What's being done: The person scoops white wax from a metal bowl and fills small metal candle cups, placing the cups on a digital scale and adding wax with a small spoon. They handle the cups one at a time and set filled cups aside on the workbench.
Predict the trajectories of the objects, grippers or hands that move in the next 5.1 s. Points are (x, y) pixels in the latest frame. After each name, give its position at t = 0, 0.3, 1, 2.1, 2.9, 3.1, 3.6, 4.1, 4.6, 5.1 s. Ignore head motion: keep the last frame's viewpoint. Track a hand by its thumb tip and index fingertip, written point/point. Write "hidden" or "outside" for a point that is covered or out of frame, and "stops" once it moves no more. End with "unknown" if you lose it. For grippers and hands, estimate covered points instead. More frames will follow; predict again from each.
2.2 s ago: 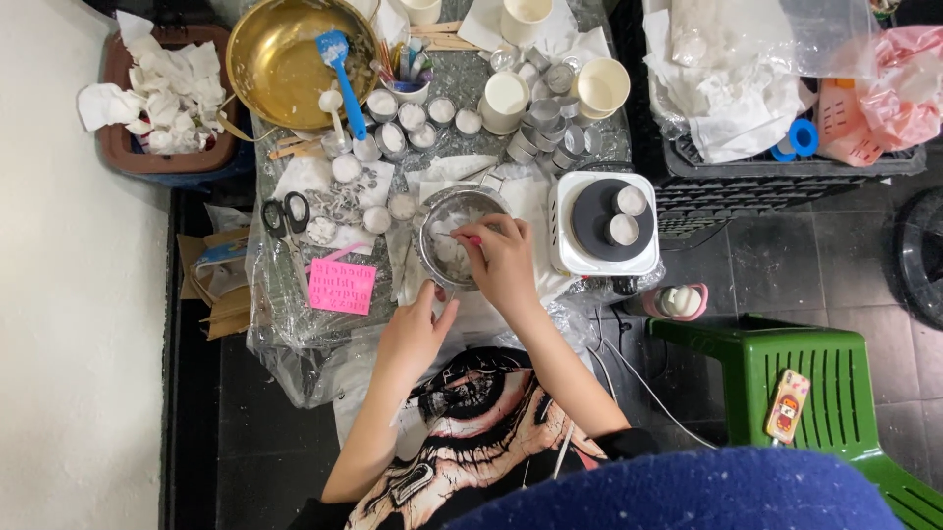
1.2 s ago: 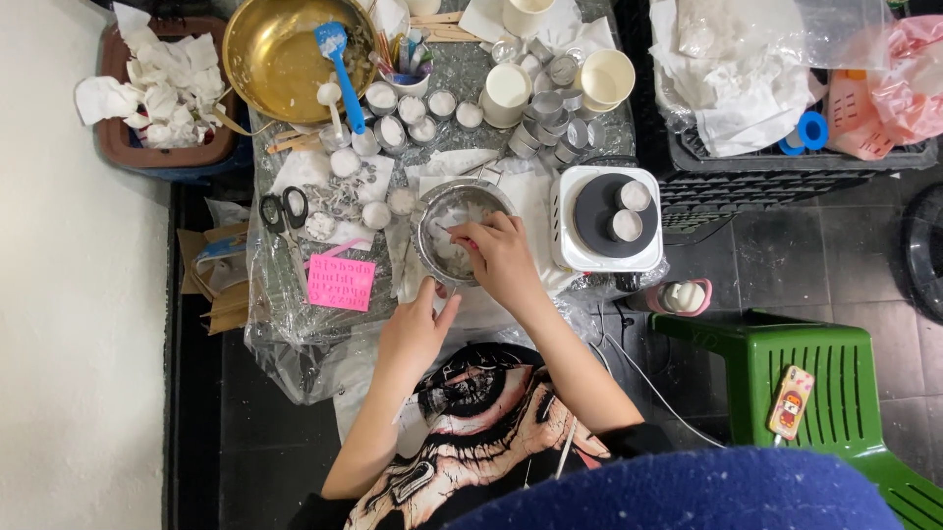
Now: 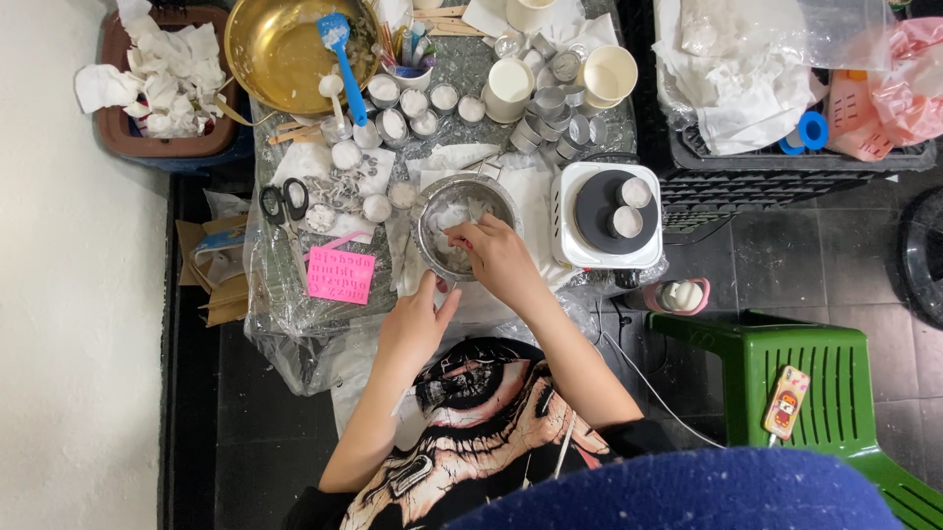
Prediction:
small spoon with pink end: (452, 236) (449, 238) (455, 241) (485, 254) (487, 224) (486, 220) (497, 216) (496, 205) (498, 208) (498, 217)
right hand: (462, 244)/(452, 236) (464, 248)/(451, 236) (466, 251)/(458, 240) (494, 254)/(486, 247) (495, 226)/(487, 216) (497, 226)/(487, 216) (498, 218)/(495, 207) (495, 205)/(491, 201) (499, 212)/(495, 206) (501, 220)/(498, 217)

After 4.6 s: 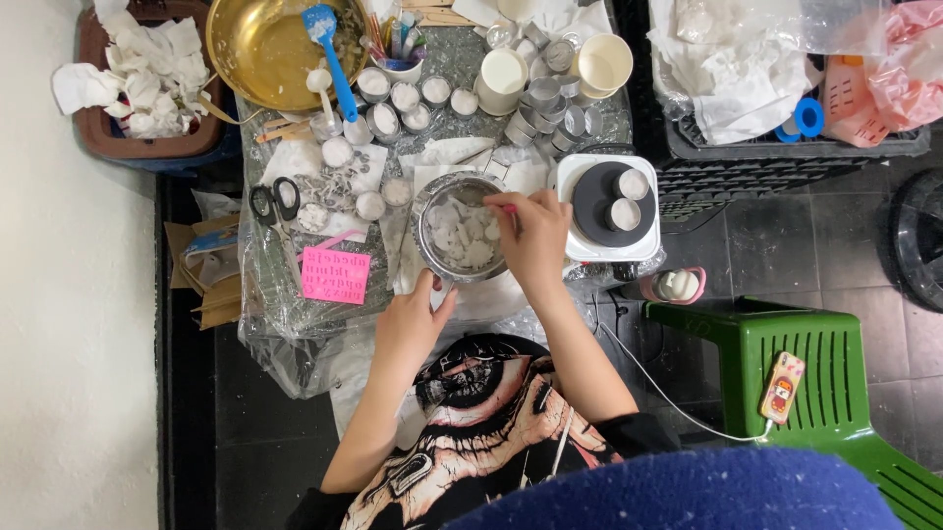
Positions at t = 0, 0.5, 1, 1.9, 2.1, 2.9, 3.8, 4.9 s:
small spoon with pink end: (492, 205) (492, 213) (491, 224) (480, 219) (478, 223) (472, 216) (490, 228) (330, 260)
left hand: (455, 294)/(435, 285) (454, 294)/(434, 287) (454, 295)/(434, 286) (455, 296)/(433, 288) (453, 296)/(433, 288) (454, 296)/(433, 288) (446, 270)/(438, 245) (334, 265)/(329, 263)
right hand: (494, 209)/(489, 202) (496, 216)/(492, 213) (496, 228)/(490, 222) (483, 224)/(479, 217) (483, 230)/(478, 221) (478, 220)/(473, 213) (498, 231)/(495, 226) (416, 267)/(381, 249)

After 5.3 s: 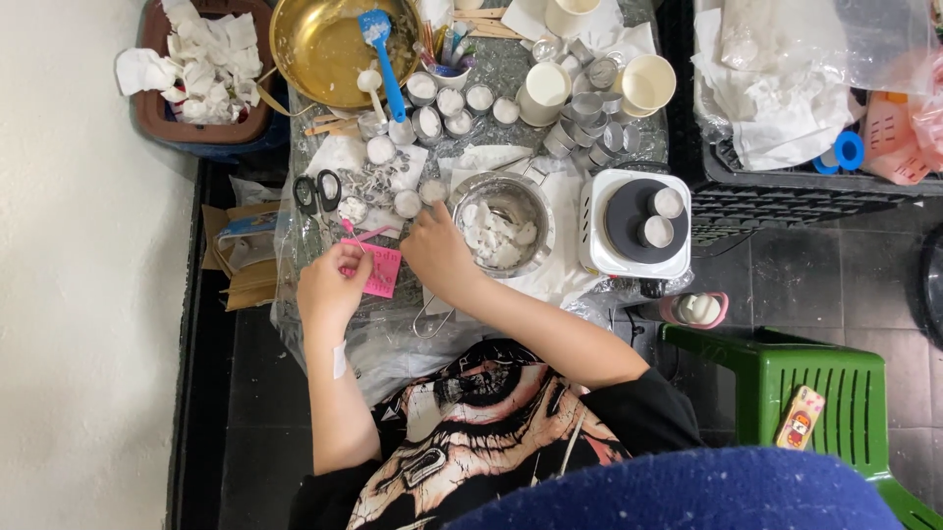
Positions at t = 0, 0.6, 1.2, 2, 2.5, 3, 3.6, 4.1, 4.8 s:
thin metal spatula: (417, 236) (410, 245) (506, 217) (510, 218) (508, 213) (506, 212) stops
left hand: (370, 255)/(362, 258) (405, 265)/(394, 271) (476, 291)/(453, 291) (474, 295)/(452, 296) stops
right hand: (420, 249)/(426, 250) (410, 251)/(409, 239) (530, 221)/(519, 212) (526, 225)/(519, 218) (520, 218)/(511, 212) (526, 226)/(513, 214) (523, 230)/(510, 217) stops

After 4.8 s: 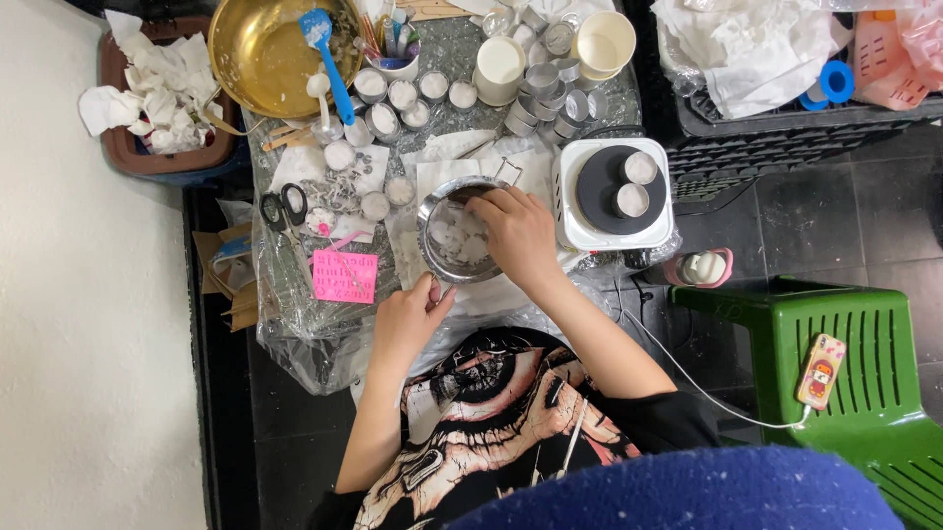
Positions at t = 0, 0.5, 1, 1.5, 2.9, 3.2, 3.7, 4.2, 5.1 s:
steel melting pot with handle: (467, 230) (467, 232) (468, 229) (470, 229) (479, 227) (477, 225) (484, 228) stops
thin metal spatula: (464, 205) (463, 207) (464, 203) (455, 220) (460, 221) (459, 233) (476, 211) (487, 211) (508, 210)
right hand: (490, 218)/(472, 205) (486, 219)/(470, 204) (485, 215)/(469, 196) (482, 227)/(465, 211) (482, 226)/(473, 219) (484, 236)/(468, 225) (497, 217)/(483, 202) (512, 218)/(495, 202) (521, 222)/(524, 224)

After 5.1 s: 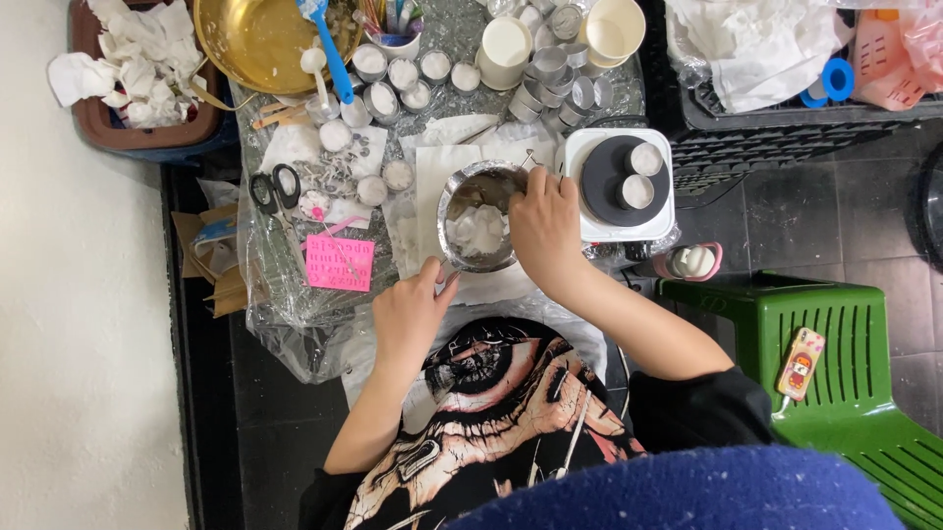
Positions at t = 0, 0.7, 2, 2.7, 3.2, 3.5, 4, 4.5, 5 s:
thin metal spatula: (511, 199) (509, 210) (511, 199) (501, 200) (505, 216) (494, 235) (501, 201) (503, 217) (512, 216)
right hand: (524, 211)/(527, 213) (520, 220)/(523, 223) (526, 211)/(527, 208) (520, 221)/(516, 222) (527, 227)/(523, 226) (503, 239)/(502, 240) (511, 201)/(515, 198) (529, 213)/(516, 218) (538, 228)/(530, 223)

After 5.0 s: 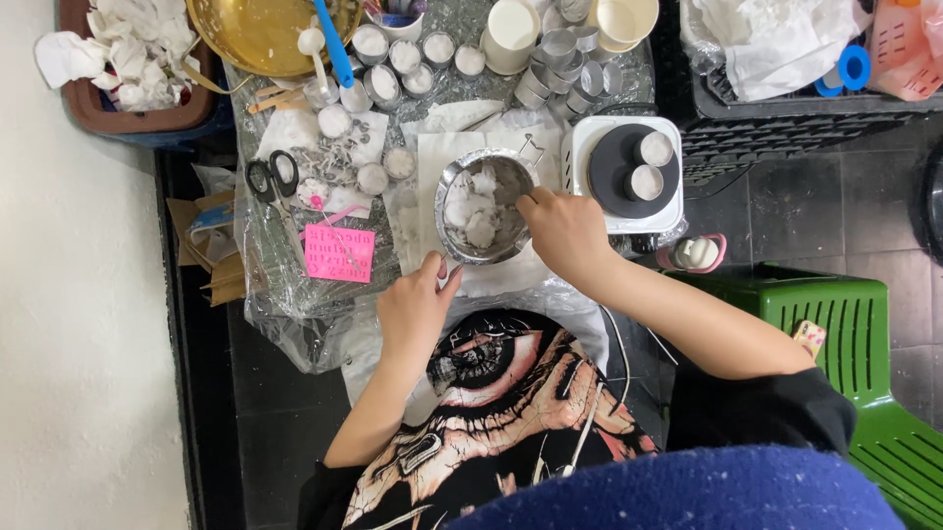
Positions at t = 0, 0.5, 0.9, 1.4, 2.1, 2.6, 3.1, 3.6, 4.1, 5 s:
thin metal spatula: (516, 208) (518, 207) (516, 223) (516, 231) (487, 236) (503, 202) (502, 226) (510, 216) (490, 225) (479, 222)
right hand: (543, 220)/(535, 215) (544, 211)/(531, 208) (526, 224)/(526, 223) (533, 234)/(534, 236) (494, 237)/(497, 235) (514, 202)/(520, 203) (519, 229)/(516, 230) (517, 216)/(529, 220) (497, 229)/(500, 231) (484, 225)/(486, 224)

